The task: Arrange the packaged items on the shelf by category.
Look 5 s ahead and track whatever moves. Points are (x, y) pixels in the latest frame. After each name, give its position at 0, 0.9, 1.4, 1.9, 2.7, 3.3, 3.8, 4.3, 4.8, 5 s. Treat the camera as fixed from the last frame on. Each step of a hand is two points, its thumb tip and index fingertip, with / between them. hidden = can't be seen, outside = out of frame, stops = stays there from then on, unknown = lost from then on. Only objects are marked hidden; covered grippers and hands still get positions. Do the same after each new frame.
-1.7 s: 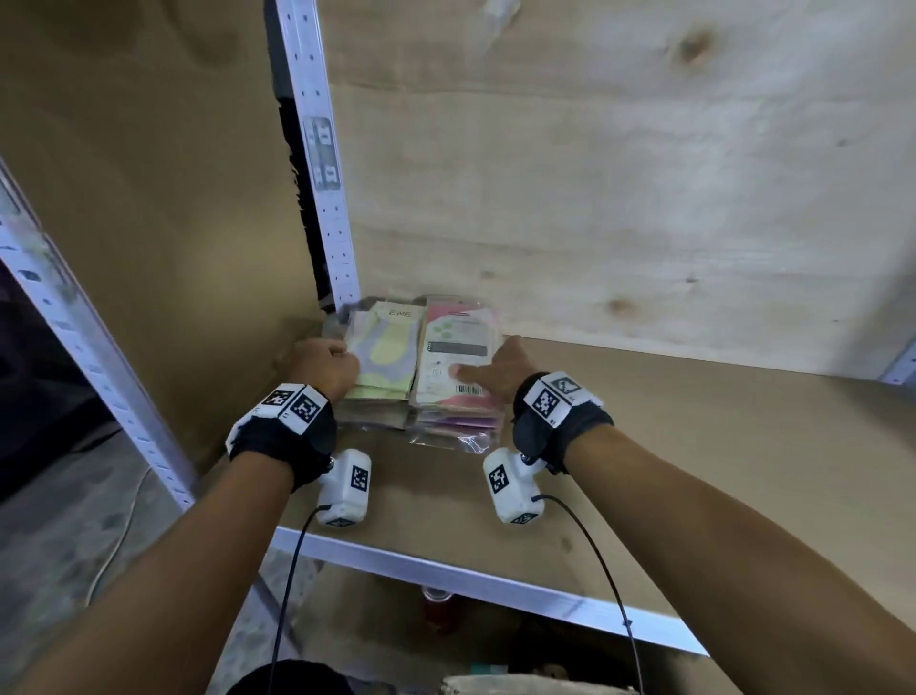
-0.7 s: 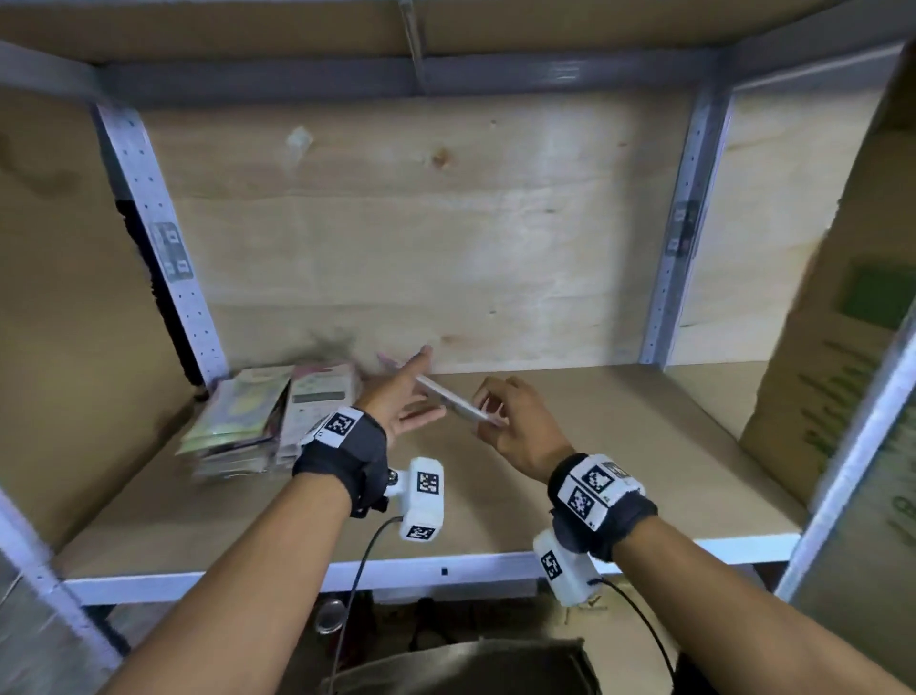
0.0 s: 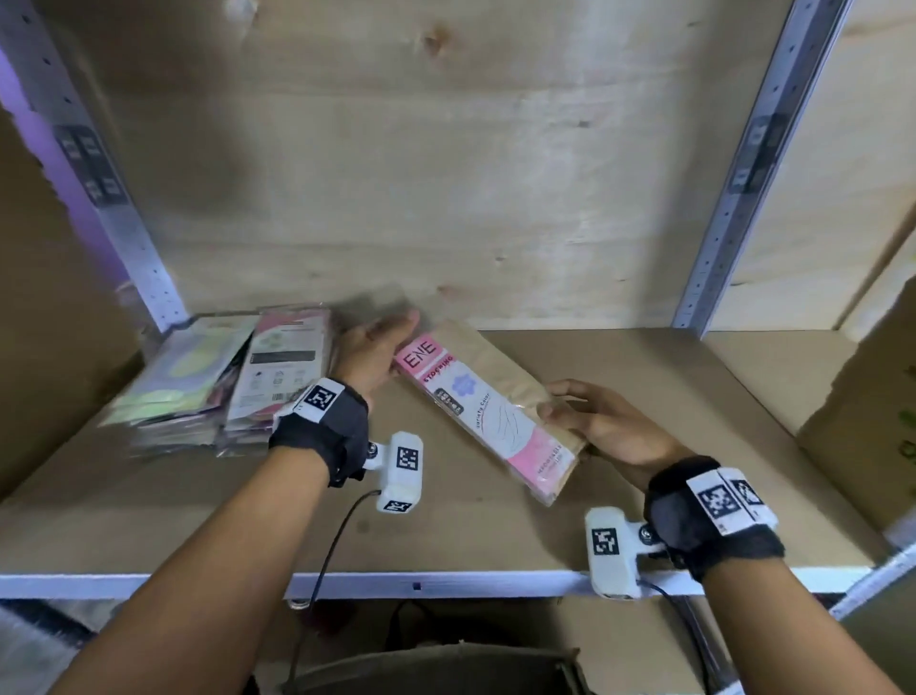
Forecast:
pink-label beige stocking packet: (487, 407) (481, 423) (470, 418) (487, 374) (512, 403) (635, 388) (643, 377) stops
pink-label beige stocking packet: (281, 365) (281, 365) (281, 365) (281, 365) (281, 365) (281, 365) (281, 365) (281, 365) (278, 367) (307, 376)
left hand: (415, 316)/(418, 323) (391, 313)/(395, 352) (350, 312)/(374, 331) (487, 433)/(484, 419) (498, 442)/(488, 437) (633, 422)/(621, 413) (571, 392)/(556, 391) (303, 338)/(307, 345) (212, 344)/(212, 356) (254, 345)/(255, 353)
right hand: (538, 409)/(533, 401) (547, 430)/(531, 418) (535, 431)/(520, 416) (516, 411)/(524, 399) (534, 438)/(551, 414) (670, 412)/(677, 395) (683, 394)/(677, 383) (407, 389)/(409, 392) (279, 395)/(297, 393) (325, 393)/(337, 387)

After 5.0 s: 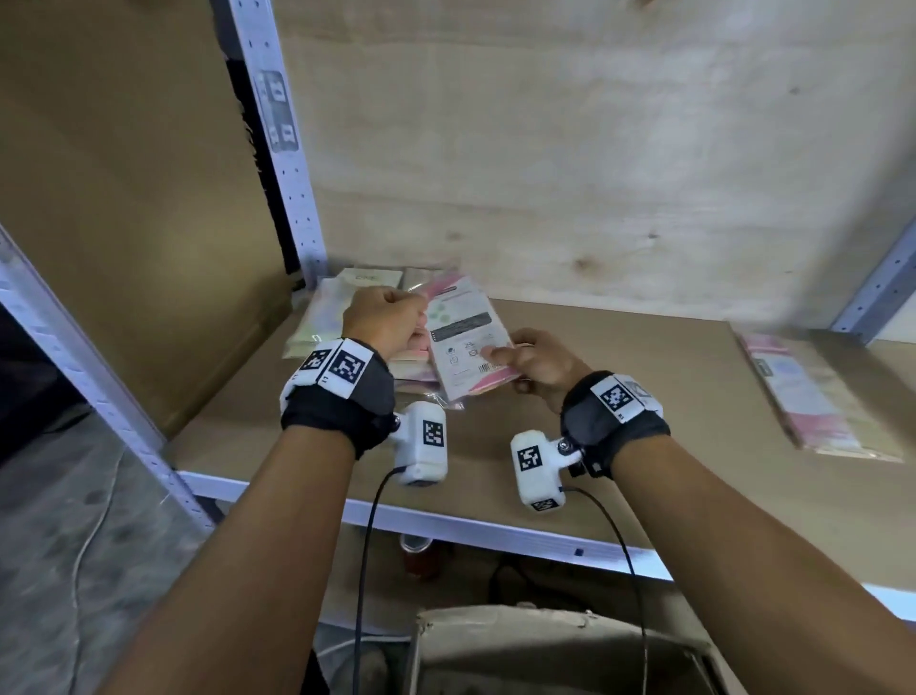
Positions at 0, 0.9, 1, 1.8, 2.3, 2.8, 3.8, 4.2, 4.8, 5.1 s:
pink-label beige stocking packet: (465, 335) (634, 352) (642, 358) (675, 374) (678, 373) (678, 372) (689, 340) (682, 367) (812, 361) (822, 389)
left hand: (426, 298)/(424, 307) (607, 340)/(606, 336) (615, 344)/(614, 340) (572, 281)/(570, 326) (573, 282)/(571, 323) (579, 287)/(600, 310) (617, 308)/(628, 351) (677, 401)/(661, 388) (808, 406)/(790, 395) (829, 425)/(799, 410)
right hand: (481, 353)/(492, 350) (705, 353)/(711, 351) (707, 370)/(698, 377) (765, 369)/(753, 370) (769, 367)/(758, 365) (770, 370)/(762, 367) (764, 376)/(766, 368) (723, 414)/(726, 390) (875, 405)/(883, 385) (886, 435)/(887, 421)

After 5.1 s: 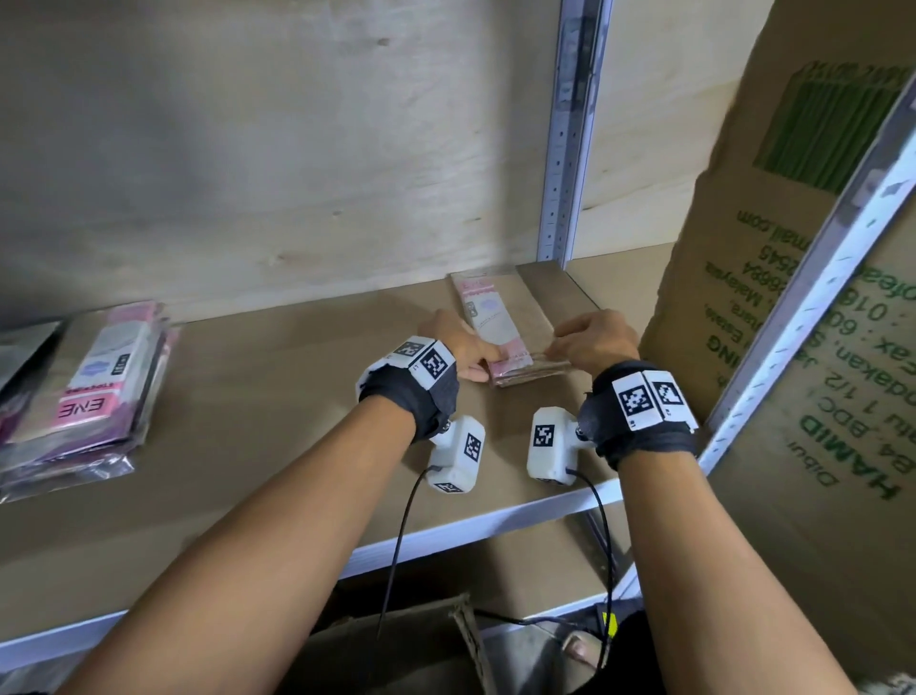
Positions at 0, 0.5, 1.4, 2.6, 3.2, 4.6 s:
pink-label beige stocking packet: (90, 367) (90, 367) (90, 367) (289, 355) (360, 355) (379, 422)
left hand: (510, 357)/(495, 349) (508, 354)/(493, 348) outside (182, 340)/(198, 350) (314, 390)/(320, 370) (257, 330)/(242, 385)
right hand: (552, 352)/(554, 338) (552, 346)/(559, 330) (131, 378)/(153, 375) (369, 326)/(366, 331) (361, 367)/(390, 352) (408, 409)/(397, 399)

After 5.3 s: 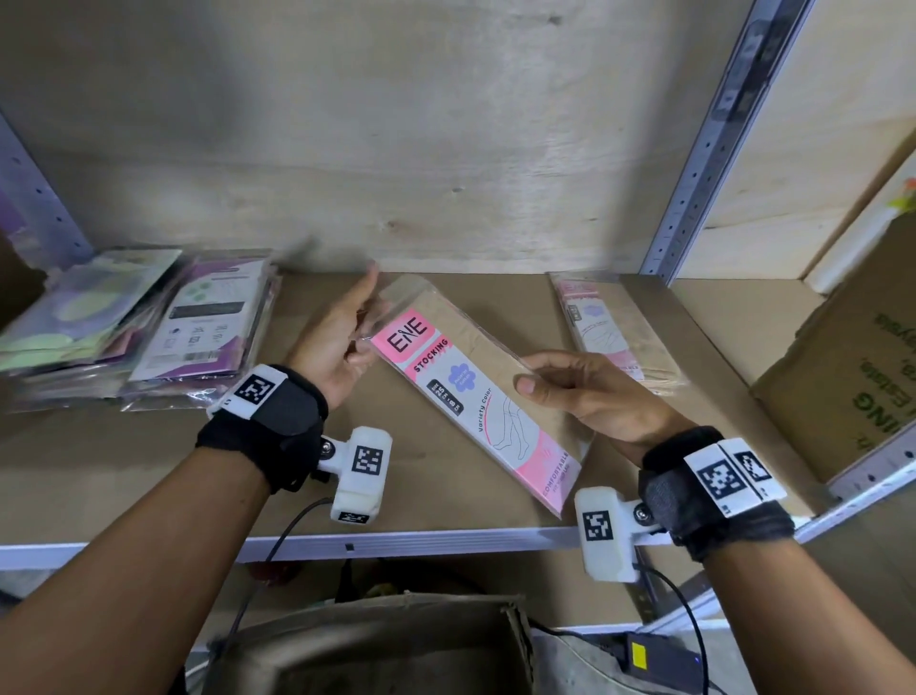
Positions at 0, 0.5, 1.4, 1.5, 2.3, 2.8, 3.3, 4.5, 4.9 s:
pink-label beige stocking packet: (479, 393) (567, 329) (610, 330) (610, 330) (618, 329) stops
purple-label stocking packet: (202, 318) (202, 318) (202, 318) (202, 318) (202, 318) (209, 316) (279, 341) (463, 341) (456, 343)
left hand: (372, 266)/(394, 305) (553, 379)/(555, 369) (619, 372)/(589, 348) (618, 373)/(588, 349) (310, 272)/(314, 293) (117, 271)/(128, 288) (200, 304)/(198, 316) (338, 294)/(350, 309) (325, 276)/(336, 312)
right hand: (520, 385)/(505, 375) (604, 350)/(594, 330) (655, 354)/(659, 332) (653, 355)/(657, 335) (456, 352)/(448, 348) (191, 334)/(232, 350) (307, 360)/(320, 347) (545, 346)/(537, 340) (539, 347)/(532, 342)

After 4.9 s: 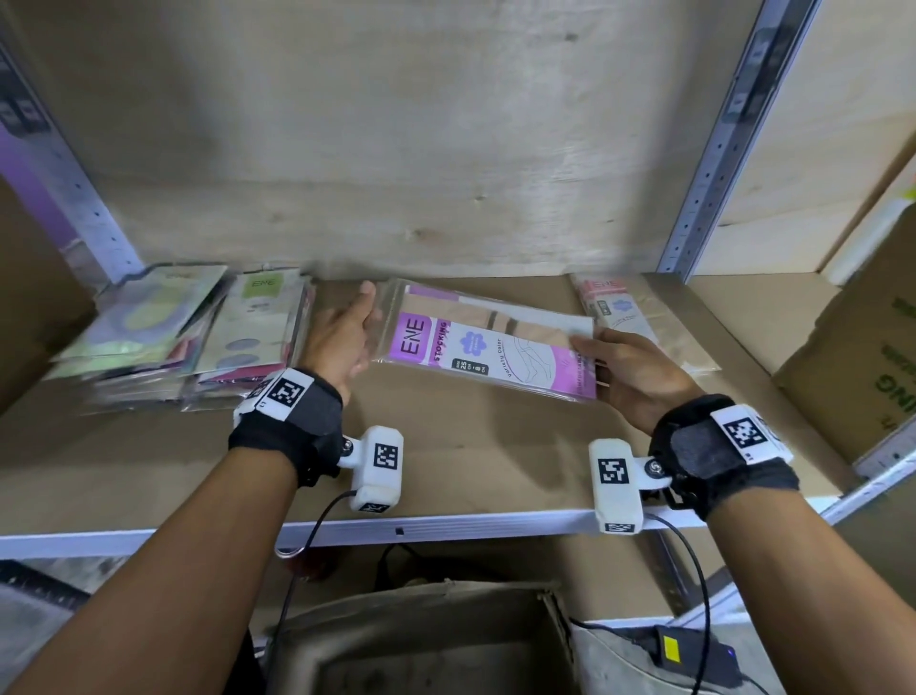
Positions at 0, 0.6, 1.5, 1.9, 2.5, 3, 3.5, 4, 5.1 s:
purple-label stocking packet: (487, 342) (474, 345) (468, 344) (485, 319) (486, 339) (493, 352) (537, 336) (528, 320) (528, 320)
left hand: (369, 281)/(379, 315) (355, 283)/(370, 309) (329, 296)/(351, 297) (406, 309)/(417, 338) (472, 376)/(463, 353) (481, 373)/(458, 346) (526, 357)/(510, 333) (516, 339)/(495, 318) (161, 317)/(165, 333)
right hand: (569, 342)/(561, 338) (553, 344)/(549, 344) (553, 350)/(545, 344) (544, 350)/(566, 340) (517, 374)/(530, 355) (518, 377)/(529, 357) (561, 367)/(560, 343) (564, 355)/(557, 338) (265, 369)/(287, 368)

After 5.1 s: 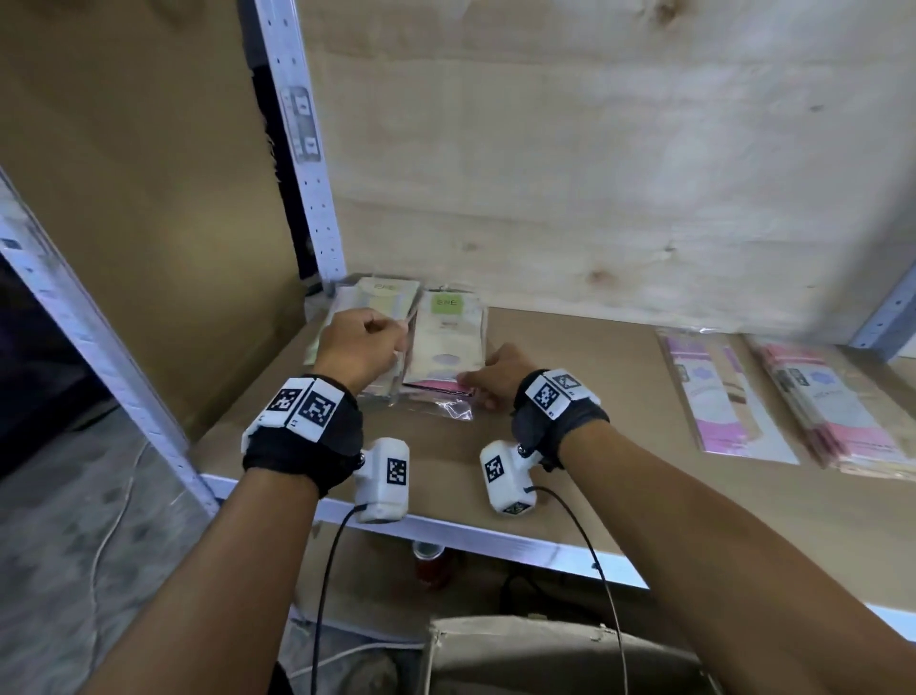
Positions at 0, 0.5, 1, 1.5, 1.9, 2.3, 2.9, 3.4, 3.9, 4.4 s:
green foot-sock packet: (445, 338) (520, 352) (574, 358) (664, 396) (664, 414) (646, 407) (630, 381) (625, 368) (630, 367) (619, 399)
left hand: (403, 325)/(405, 339) (477, 348)/(468, 356) (556, 356)/(551, 355) (608, 349)/(602, 354) (599, 348)/(581, 365) (574, 344)/(566, 356) (615, 401)/(612, 398) (608, 402)/(608, 397) (608, 388)/(607, 391) (592, 404)/(576, 405)
right hand: (458, 381)/(472, 383) (580, 379)/(592, 360) (675, 410)/(670, 373) (737, 416)/(733, 399) (753, 433)/(745, 412) (740, 428)/(730, 405) (678, 411)/(677, 410) (670, 404)/(663, 400) (674, 403)/(668, 405) (658, 432)/(667, 431)

